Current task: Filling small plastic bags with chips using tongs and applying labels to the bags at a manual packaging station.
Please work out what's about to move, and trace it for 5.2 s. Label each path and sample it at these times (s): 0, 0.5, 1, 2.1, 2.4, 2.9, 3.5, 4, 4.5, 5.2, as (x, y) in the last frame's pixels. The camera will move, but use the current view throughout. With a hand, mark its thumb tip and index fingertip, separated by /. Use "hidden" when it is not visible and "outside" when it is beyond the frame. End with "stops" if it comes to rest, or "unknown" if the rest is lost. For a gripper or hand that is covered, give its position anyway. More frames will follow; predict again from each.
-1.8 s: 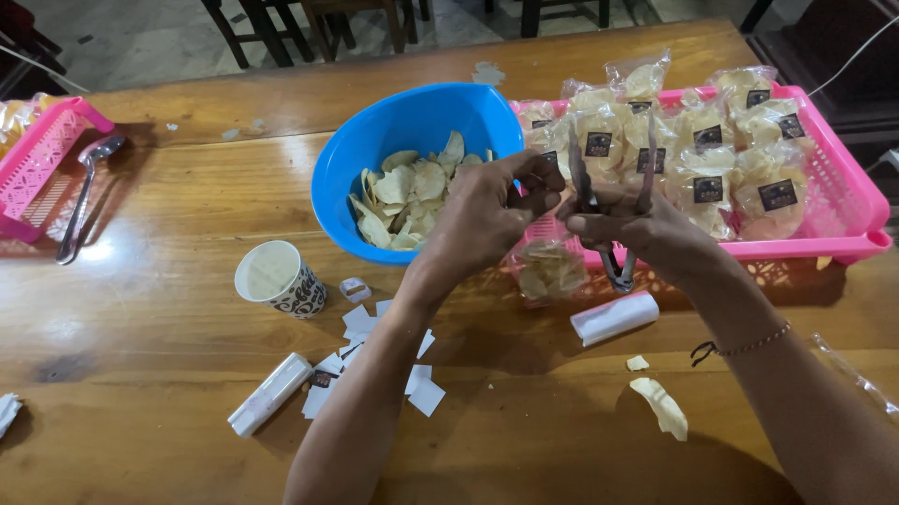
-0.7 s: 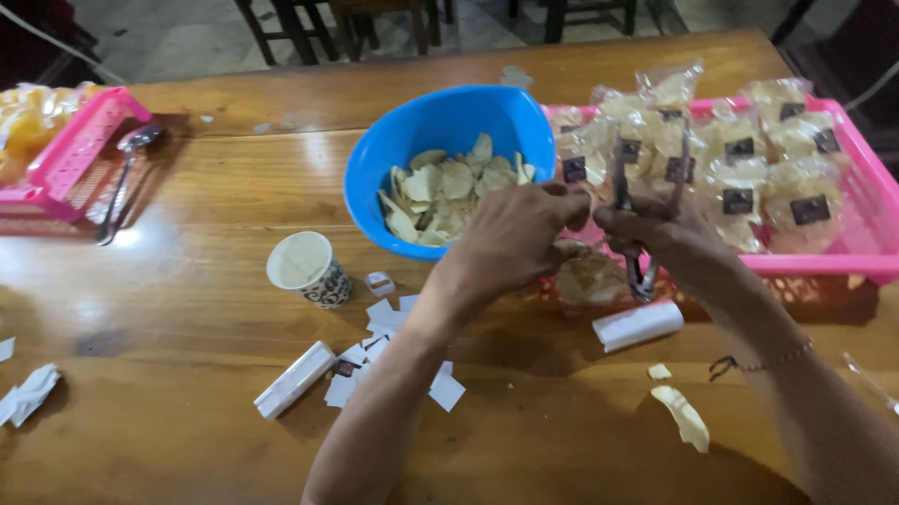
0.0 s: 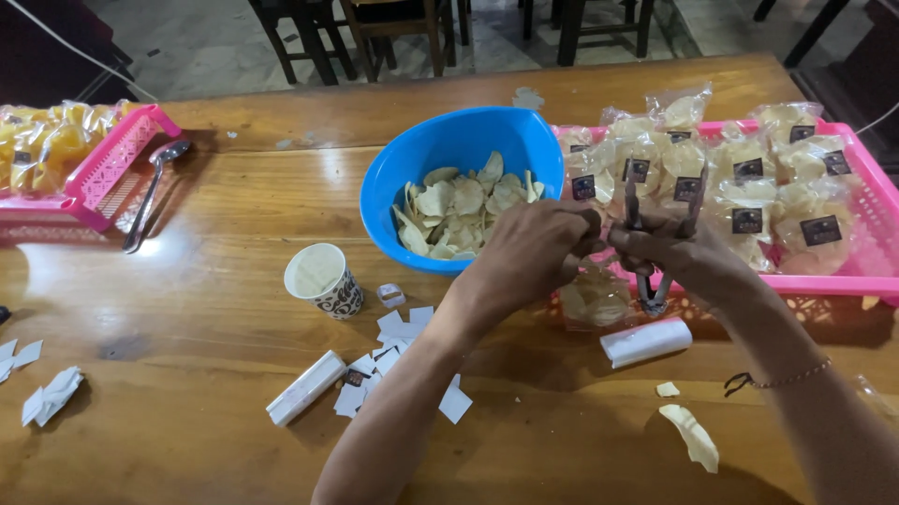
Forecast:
metal tongs: (660, 236) (662, 237) (655, 243) (653, 242) (663, 237) (664, 235) (844, 204) (664, 218) (691, 209) (674, 210)
unlabeled clear bag of chips: (594, 290) (580, 288) (555, 286) (588, 286) (591, 283) (597, 288) (595, 280) stops
left hand: (561, 252)/(564, 256) (584, 228)/(562, 246) (581, 227)/(558, 241) (587, 231)/(599, 231) (596, 236)/(604, 227) (592, 279)/(571, 254) (583, 242)/(554, 258) (586, 247)/(561, 266) (590, 244)/(562, 258) (578, 247)/(564, 251)
right hand: (616, 241)/(631, 263) (619, 247)/(632, 258) (612, 254)/(623, 259) (610, 253)/(612, 248) (611, 247)/(611, 245) (618, 244)/(627, 251) (787, 209)/(782, 220) (633, 253)/(667, 259) (629, 226)/(641, 234) (625, 234)/(635, 242)

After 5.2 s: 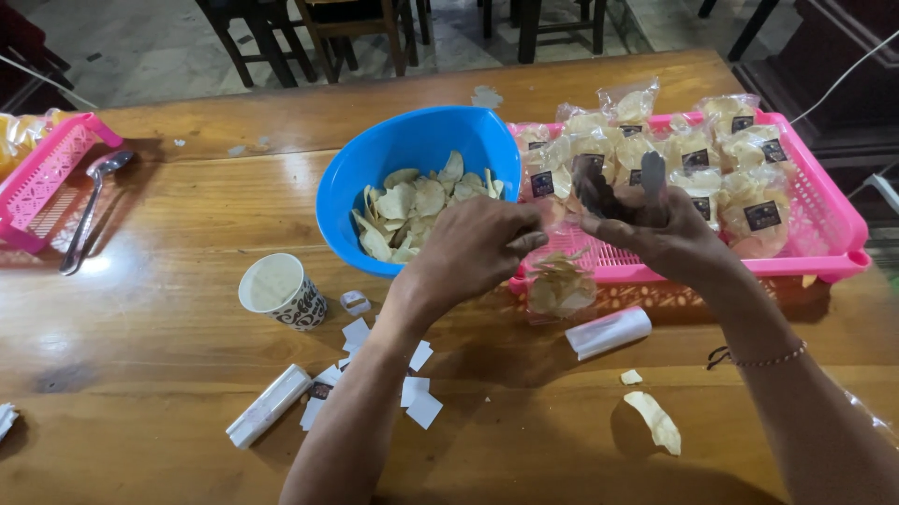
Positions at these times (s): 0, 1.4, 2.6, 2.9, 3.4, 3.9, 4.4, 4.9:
metal tongs: (628, 203) (619, 209) (626, 199) (626, 198) (623, 204) (627, 201) (659, 207) (714, 198)
unlabeled clear bag of chips: (560, 276) (546, 281) (542, 277) (542, 278) (543, 283) (549, 279) (551, 266) (597, 279)
left hand: (538, 245)/(525, 249) (549, 235)/(534, 250) (550, 230)/(512, 250) (547, 230)/(519, 250) (547, 229)/(532, 249) (553, 245)/(546, 242) (559, 237)/(540, 234) (612, 309)/(610, 248)
right hand: (583, 229)/(593, 237) (584, 241)/(606, 251) (590, 230)/(598, 229) (587, 230)/(606, 233) (583, 228)/(607, 243) (582, 225)/(604, 241) (595, 223)/(608, 233) (636, 223)/(636, 242)

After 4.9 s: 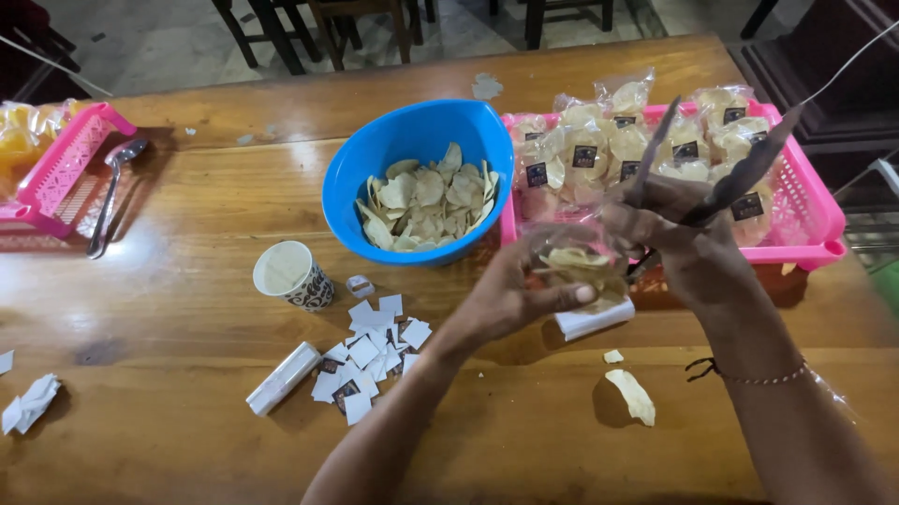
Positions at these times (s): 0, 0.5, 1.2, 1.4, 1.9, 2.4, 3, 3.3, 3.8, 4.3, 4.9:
metal tongs: (685, 196) (575, 208) (462, 194) (461, 194) (470, 190) stops
unlabeled clear bag of chips: (579, 269) (539, 347) (537, 375) (535, 370) (534, 372) (532, 364) (543, 350) (558, 327) (534, 321) (542, 319) (549, 309)
left hand: (589, 297)/(593, 240) (553, 345)/(560, 330) (561, 382)/(557, 381) (560, 380)/(557, 383) (558, 379)/(561, 367) (551, 371)/(556, 354) (560, 358)/(568, 352) (571, 319)/(576, 308) (541, 297)/(556, 293) (560, 313)/(555, 283) (565, 307)/(545, 270)
right hand: (614, 219)/(615, 236) (548, 257)/(563, 217) (420, 251)/(461, 149) (419, 255)/(447, 146) (573, 149)/(589, 143) (693, 178)/(699, 177) (603, 300)/(568, 269) (605, 263)/(599, 271) (574, 246)/(545, 232) (556, 280)/(543, 265) (577, 297)/(553, 299)

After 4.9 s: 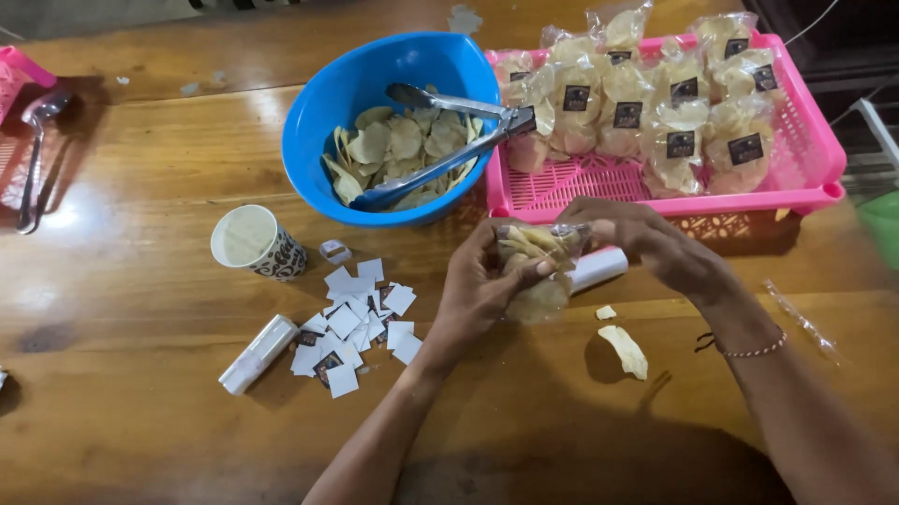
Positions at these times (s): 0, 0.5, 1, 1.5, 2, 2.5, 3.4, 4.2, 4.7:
unlabeled clear bag of chips: (537, 267) (545, 248) (548, 248) (540, 283) stops
small black sticker label: hidden hidden hidden hidden hidden hidden hidden (431, 302) (564, 215)
left hand: (555, 264)/(532, 225) (535, 273)/(513, 210) (547, 290)/(506, 226) (456, 303)/(449, 279) (367, 323)/(360, 282) (332, 350)/(342, 309) (351, 328)/(359, 325) (420, 291)/(413, 275) (558, 217)/(559, 204)
right hand: (567, 253)/(541, 256) (569, 228)/(563, 226) (564, 217)/(556, 193) (591, 188)/(587, 157) (589, 198)/(581, 177) (585, 201)/(579, 182) (570, 209)/(563, 191) (520, 288)/(513, 281) (555, 228)/(569, 240)

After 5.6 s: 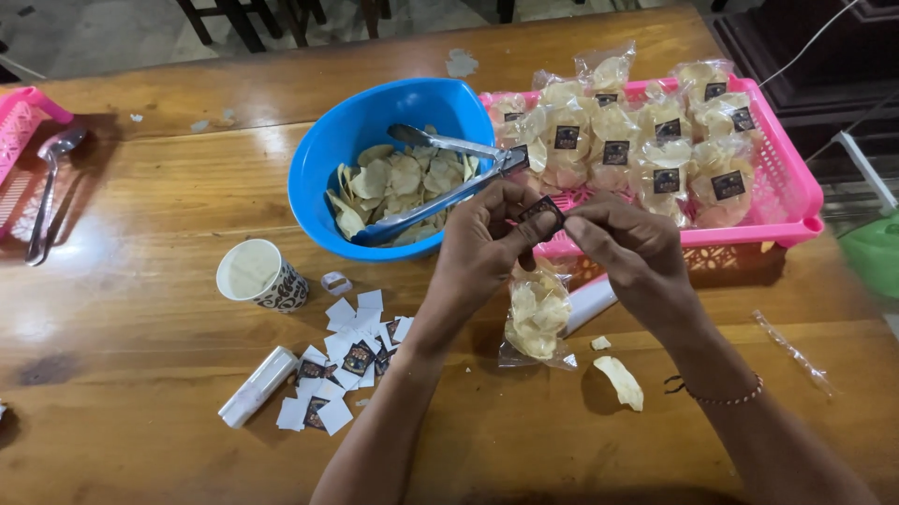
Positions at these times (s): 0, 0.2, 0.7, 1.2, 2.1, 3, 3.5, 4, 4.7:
small black sticker label: (542, 217) (546, 219) (540, 211) (541, 213) (543, 215) (540, 223) (545, 226) (553, 228) (566, 231)
left hand: (555, 216)/(544, 206) (557, 217)/(548, 203) (549, 211)/(542, 186) (552, 215)/(545, 191) (555, 219)/(557, 195) (555, 224)/(548, 200) (559, 231)/(550, 207) (560, 234)/(553, 209) (570, 229)/(564, 207)
right hand: (571, 222)/(558, 231) (568, 224)/(550, 226) (563, 229)/(550, 223) (569, 226)/(551, 222) (566, 227)/(553, 219) (565, 239)/(553, 236) (571, 241)/(553, 236) (569, 246)/(561, 250) (576, 240)/(571, 249)

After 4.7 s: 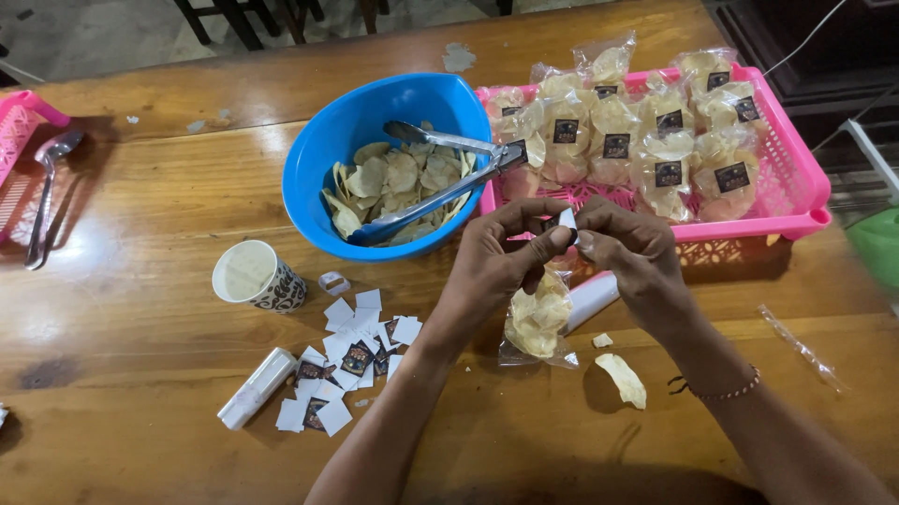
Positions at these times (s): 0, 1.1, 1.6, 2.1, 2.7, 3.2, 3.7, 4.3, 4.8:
small black sticker label: (565, 229) (570, 229) (569, 228) (569, 229) (567, 223) (561, 222) (555, 221) stops
left hand: (568, 227)/(562, 204) (564, 220)/(569, 206) (563, 223)/(570, 210) (564, 223)/(573, 212) (562, 222)/(565, 202) (560, 222)/(555, 195) (558, 225)/(553, 200) (561, 227)/(552, 197) (566, 218)/(554, 183)
right hand: (576, 238)/(570, 247) (586, 222)/(565, 233) (581, 226)/(567, 242) (580, 230)/(569, 248) (585, 230)/(569, 234) (577, 232)/(562, 227) (576, 234)/(562, 229) (575, 233)/(565, 234) (574, 235)/(566, 241)

